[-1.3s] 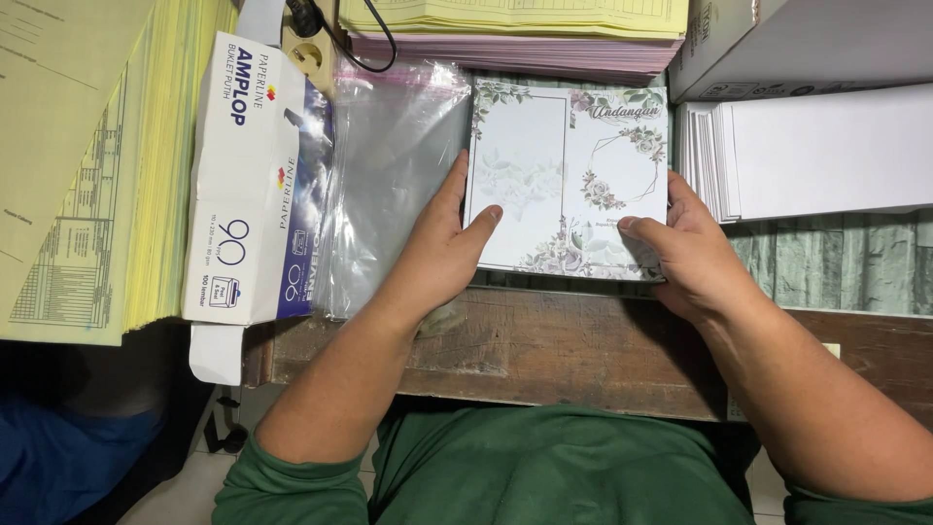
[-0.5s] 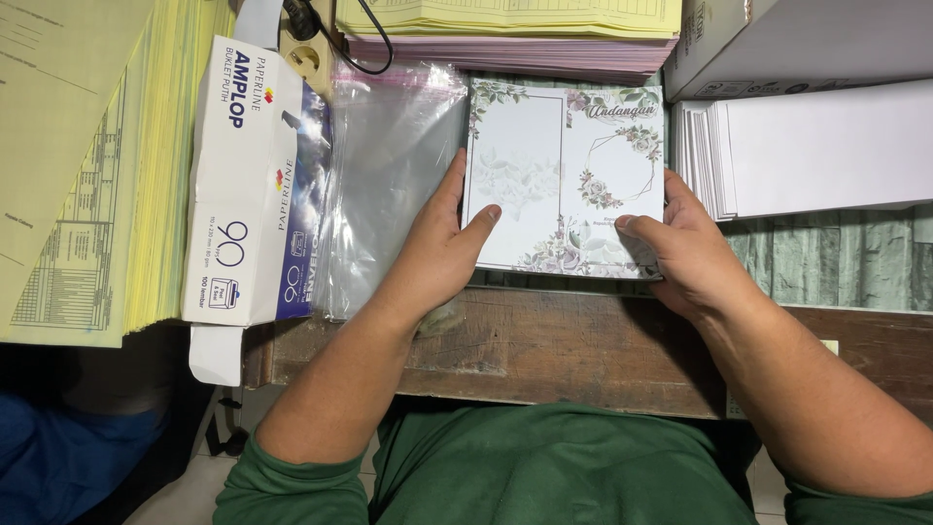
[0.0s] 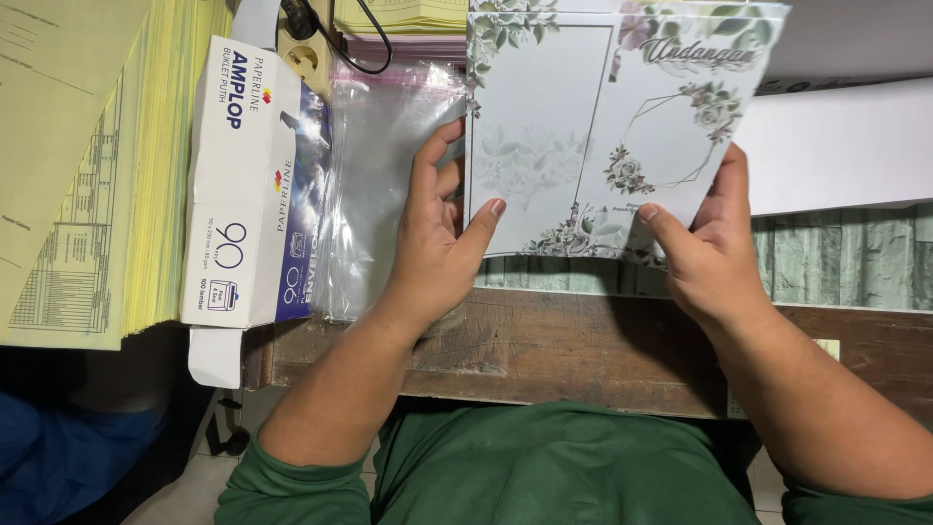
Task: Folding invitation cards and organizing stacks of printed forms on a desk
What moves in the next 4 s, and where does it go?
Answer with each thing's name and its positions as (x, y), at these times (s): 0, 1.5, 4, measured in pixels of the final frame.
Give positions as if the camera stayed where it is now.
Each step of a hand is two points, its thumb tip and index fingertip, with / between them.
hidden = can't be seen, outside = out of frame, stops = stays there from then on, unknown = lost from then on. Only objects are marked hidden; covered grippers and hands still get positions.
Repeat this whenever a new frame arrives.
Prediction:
stack of floral invitation cards: (605, 131) (578, 185) outside
left hand: (492, 201)/(459, 127) (497, 229)/(492, 151) (400, 253)/(387, 262)
right hand: (647, 209)/(690, 137) (678, 238)/(674, 159) outside

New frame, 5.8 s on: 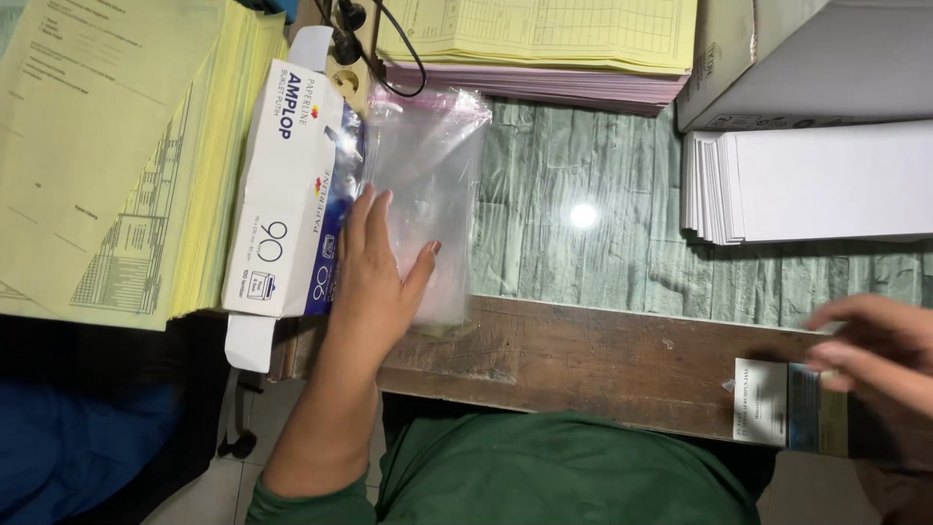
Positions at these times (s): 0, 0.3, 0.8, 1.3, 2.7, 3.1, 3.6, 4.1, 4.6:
bundle of clear plastic sleeves: (420, 204) (420, 204) (429, 206) (433, 217) (649, 209) (893, 211) outside hidden hidden
left hand: (433, 245)/(390, 200) (432, 228)/(360, 180) (419, 220)/(342, 164) (411, 205)/(370, 174) (563, 345)/(566, 287) (575, 381)/(597, 350) (585, 362)/(602, 337) (570, 356)/(586, 329) (430, 229)/(377, 184)
right hand: (777, 369)/(750, 329) (550, 276)/(545, 250) (516, 253)/(501, 224) (519, 253)/(503, 220) (712, 252)/(715, 213) unknown

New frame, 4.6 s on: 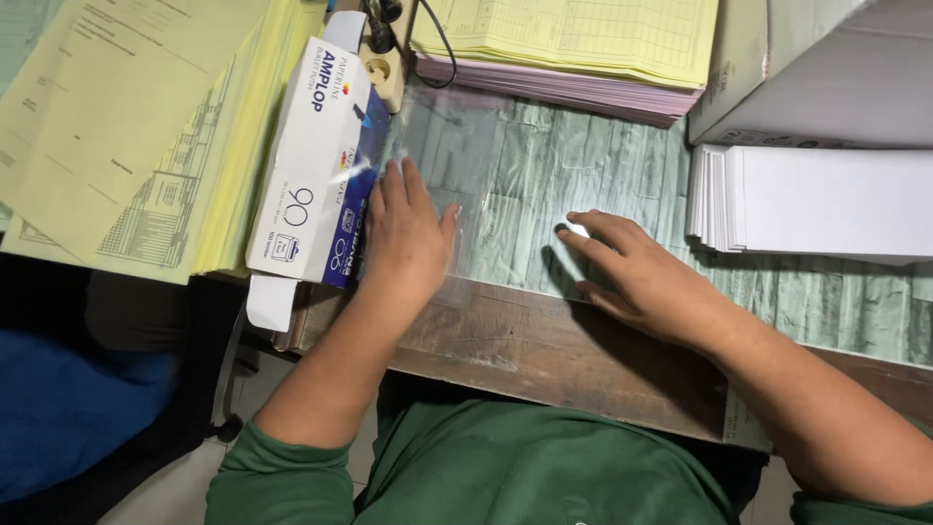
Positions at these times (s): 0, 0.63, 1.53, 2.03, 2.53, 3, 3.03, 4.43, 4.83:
single clear plastic sleeve: (449, 190) (453, 192) (705, 192) hidden hidden hidden hidden hidden hidden
stack of white printed forms: hidden hidden hidden hidden hidden (0, 251) (0, 251) (317, 215) (531, 208)
left hand: (452, 210)/(407, 163) (440, 203)/(384, 128) (550, 270)/(567, 174) (564, 256)/(588, 199) (530, 258)/(533, 199) (115, 379)/(186, 249) (83, 391)/(162, 252) (493, 376)/(472, 387) (613, 381)/(609, 325)
right hand: (581, 285)/(558, 236) (514, 199)/(520, 143) (728, 226)/(735, 222) unknown

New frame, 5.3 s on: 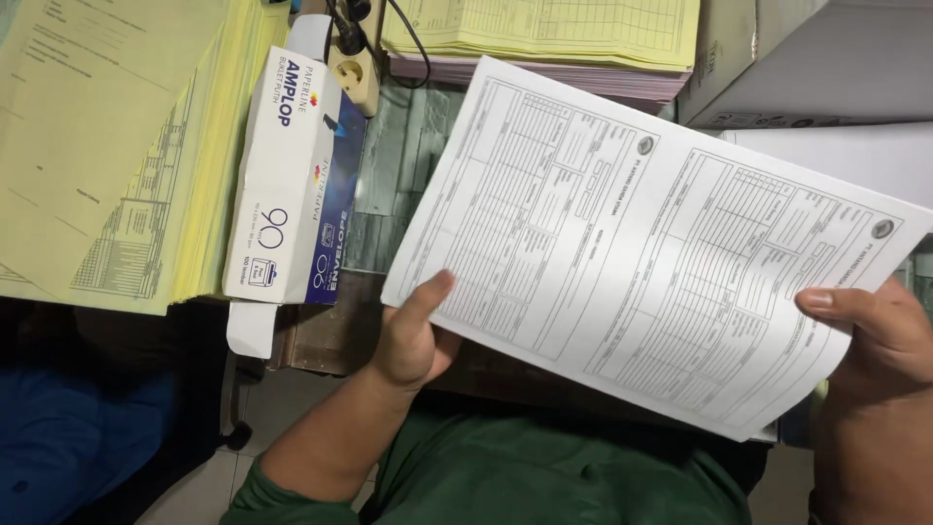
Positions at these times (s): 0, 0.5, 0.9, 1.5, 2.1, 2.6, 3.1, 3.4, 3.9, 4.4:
stack of white printed forms: (641, 245) (603, 248) (549, 234) (626, 136) (583, 22) (567, 19) (554, 181) (509, 223) (508, 224) (530, 237)
left hand: (436, 275)/(462, 240) (448, 245)/(418, 176) (418, 253)/(387, 191) (426, 140)/(436, 121) (450, 32)/(440, 17) (449, 47)/(402, 54) (448, 262)/(428, 209) (441, 297)/(425, 256) (491, 378)/(496, 364) (518, 318)/(541, 277)
right hand: (810, 294)/(796, 226) (734, 255)/(731, 210) (663, 311)/(676, 239) (744, 240)/(790, 143) (690, 71)/outside (698, 81)/outside (707, 276)/(737, 202) (629, 286)/(636, 224) (644, 250)/(631, 209) (659, 260)/(639, 229)

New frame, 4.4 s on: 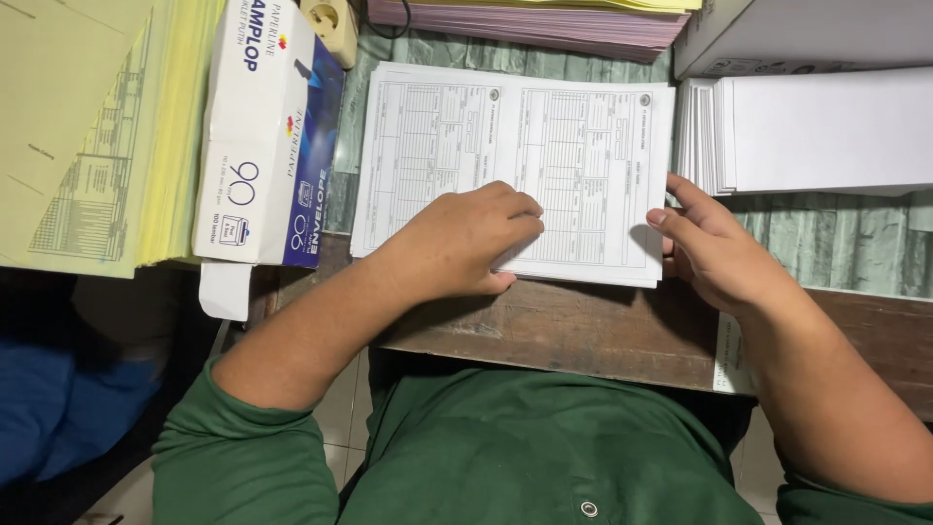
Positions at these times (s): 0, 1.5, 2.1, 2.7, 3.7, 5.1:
thin batch of white printed forms: hidden (510, 158) (511, 162) (529, 176) (476, 207) (91, 217)
left hand: (507, 277)/(531, 233) (495, 235)/(531, 223) (533, 264)/(526, 243) (529, 245)/(494, 271) (427, 310)/(406, 265) (38, 335)/(2, 289)
right hand: (652, 214)/(632, 183) (658, 221)/(641, 185) (659, 228)/(645, 177) (702, 167)/(628, 176) (626, 234)/(618, 171) (696, 200)/(654, 159)

